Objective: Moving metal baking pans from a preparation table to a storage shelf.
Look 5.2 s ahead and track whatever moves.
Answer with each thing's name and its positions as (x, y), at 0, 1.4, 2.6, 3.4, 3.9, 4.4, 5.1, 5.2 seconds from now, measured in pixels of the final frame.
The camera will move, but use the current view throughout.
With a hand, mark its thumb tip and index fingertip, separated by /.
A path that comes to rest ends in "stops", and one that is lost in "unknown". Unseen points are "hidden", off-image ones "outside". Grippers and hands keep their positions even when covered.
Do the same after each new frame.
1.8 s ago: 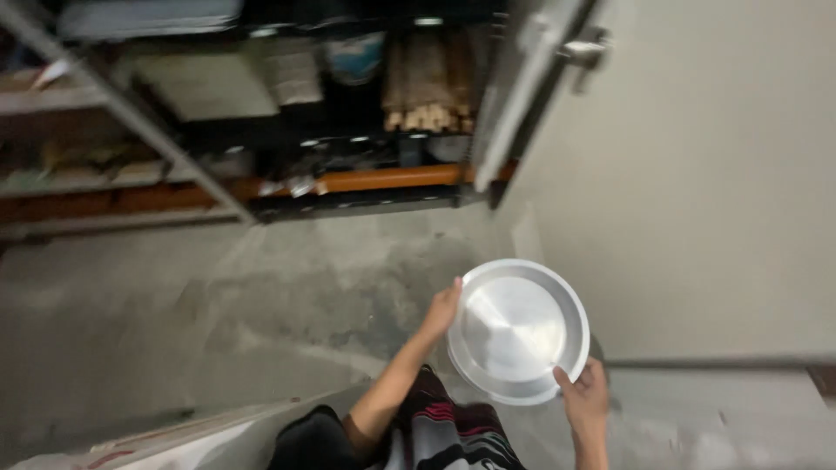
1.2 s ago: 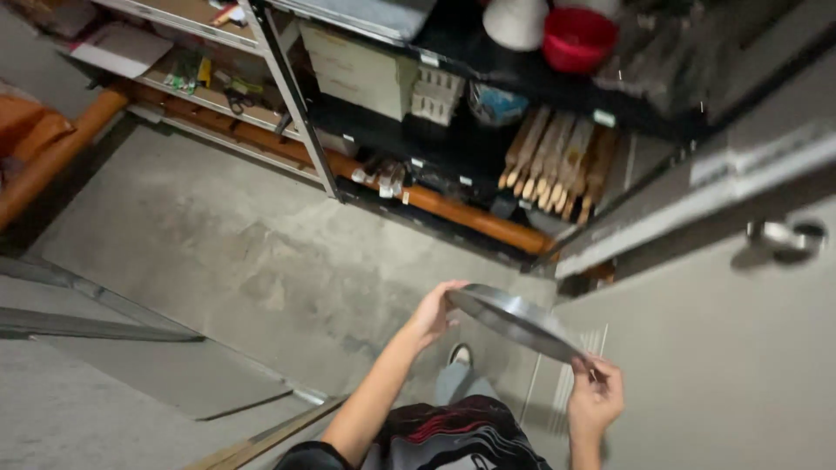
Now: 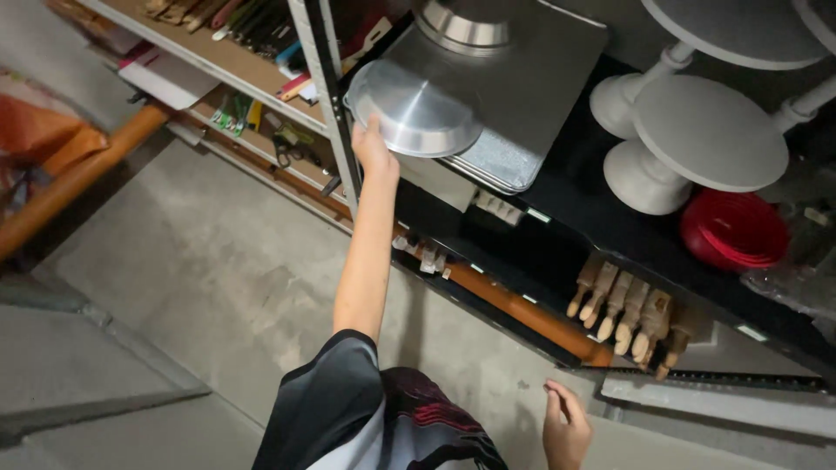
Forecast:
large round metal pie pan: (413, 110) (490, 104) (468, 107) (396, 87) (403, 85) (466, 103) (547, 91) (551, 91)
left hand: (371, 114)/(371, 103) (518, 153)/(476, 100) (385, 91)/(353, 70) (356, 78)/(343, 66) (360, 83)/(343, 67) (427, 74)/(406, 71) (516, 93)/(491, 85) (514, 90)/(501, 83)
right hand: (552, 391)/(552, 383) (511, 389)/(511, 381) (522, 208)/(534, 185) (409, 138)/(424, 101) (413, 139)/(434, 99) (491, 133)/(503, 111) (551, 140)/(568, 115) (556, 137)/(572, 112)

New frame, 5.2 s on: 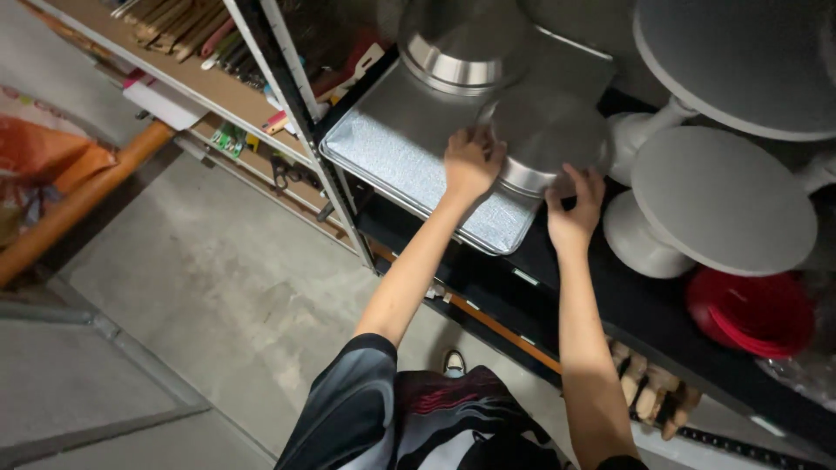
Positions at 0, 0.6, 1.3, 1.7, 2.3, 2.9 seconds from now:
large round metal pie pan: (546, 141) (532, 145) (524, 146) stops
left hand: (503, 144)/(490, 133) (490, 144)/(470, 128) (529, 329)/(533, 326) (582, 449)/(589, 450) outside outside
right hand: (550, 192)/(568, 167) (545, 202)/(554, 185) (541, 378)/(548, 363) outside outside outside

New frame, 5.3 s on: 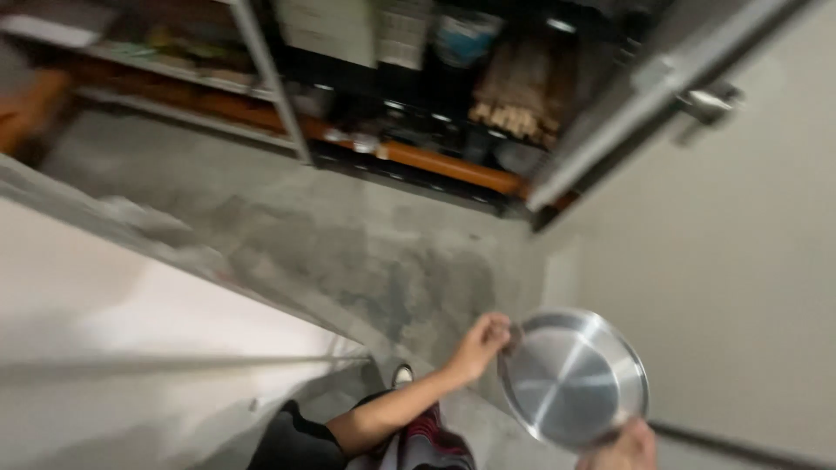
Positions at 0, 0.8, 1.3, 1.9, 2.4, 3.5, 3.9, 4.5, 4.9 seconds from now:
small round metal pie pan: (572, 380) (396, 76) outside outside outside outside outside outside outside
left hand: (509, 336)/(512, 329) (345, 107)/(345, 104) outside outside outside outside outside outside outside

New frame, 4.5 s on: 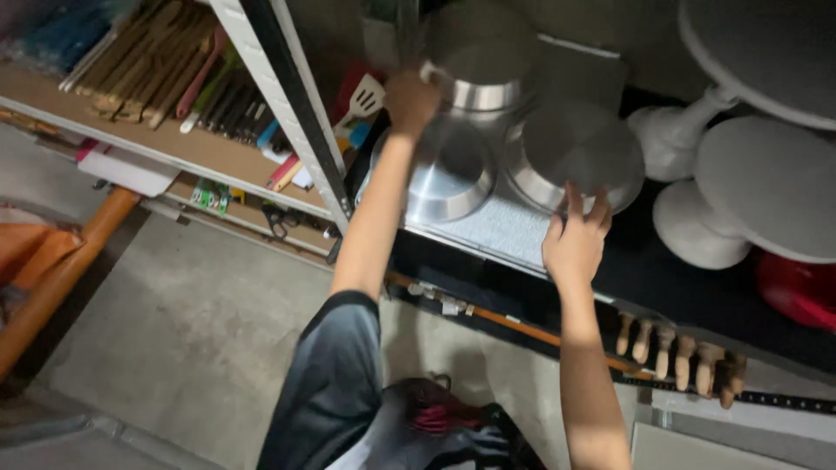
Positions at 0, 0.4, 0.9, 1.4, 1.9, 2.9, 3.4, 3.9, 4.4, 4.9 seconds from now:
small round metal pie pan: (436, 170) (436, 170) (436, 170) (436, 170) (436, 170) (436, 170) (436, 170) (453, 181) stops
left hand: (440, 77)/(415, 66) (417, 72)/(409, 77) (418, 78)/(409, 83) (419, 73)/(402, 82) (414, 60)/(412, 73) (406, 64)/(406, 65) (420, 106)/(402, 97) (434, 151)/(413, 128) (429, 98)/(425, 100) (432, 99)/(427, 98)
right hand: (554, 217)/(569, 184) (558, 213)/(572, 182) (556, 214)/(610, 180) (559, 217)/(606, 181) (559, 216)/(596, 183) (564, 219)/(596, 179) (565, 227)/(599, 183) stops

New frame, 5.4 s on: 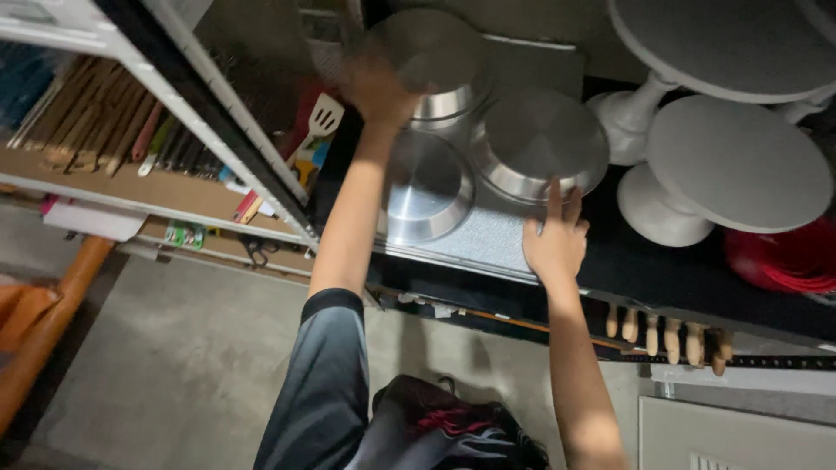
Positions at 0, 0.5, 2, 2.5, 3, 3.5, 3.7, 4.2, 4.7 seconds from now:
large round metal pie pan: (539, 145) (539, 148) (538, 145) (522, 151) stops
small round metal pie pan: (417, 185) (417, 185) (412, 191) (443, 212) hidden hidden hidden hidden hidden
left hand: (432, 85)/(390, 66) (491, 105)/(447, 48) (389, 209)/(351, 183) (614, 428)/(620, 423) outside outside outside outside outside
right hand: (531, 222)/(557, 177) (532, 222)/(558, 177) (530, 224)/(567, 183) (591, 441)/(603, 427) outside outside outside outside outside

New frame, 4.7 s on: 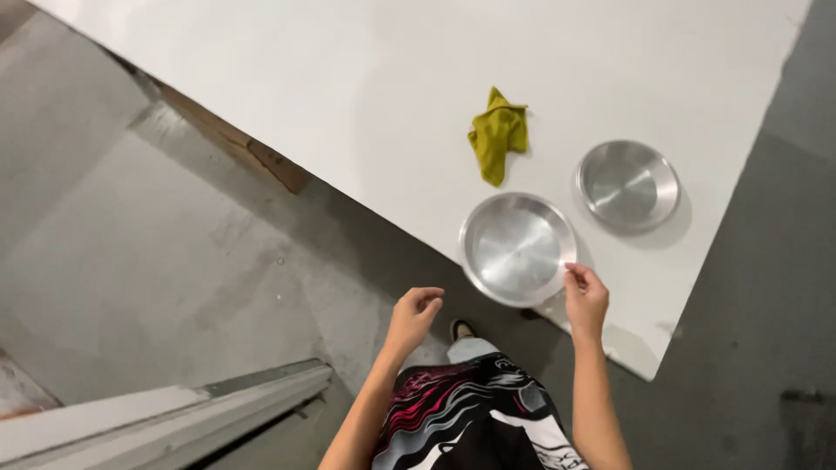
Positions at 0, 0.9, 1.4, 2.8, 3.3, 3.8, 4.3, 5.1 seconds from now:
large round metal pie pan: (517, 249) (521, 248) (525, 244) outside outside outside outside hidden
left hand: (438, 300)/(438, 292) (496, 270)/(469, 262) (495, 268)/(472, 261) outside outside outside outside unknown
right hand: (566, 274)/(565, 266) (556, 236)/(576, 221) (559, 225)/(576, 215) outside outside outside outside outside

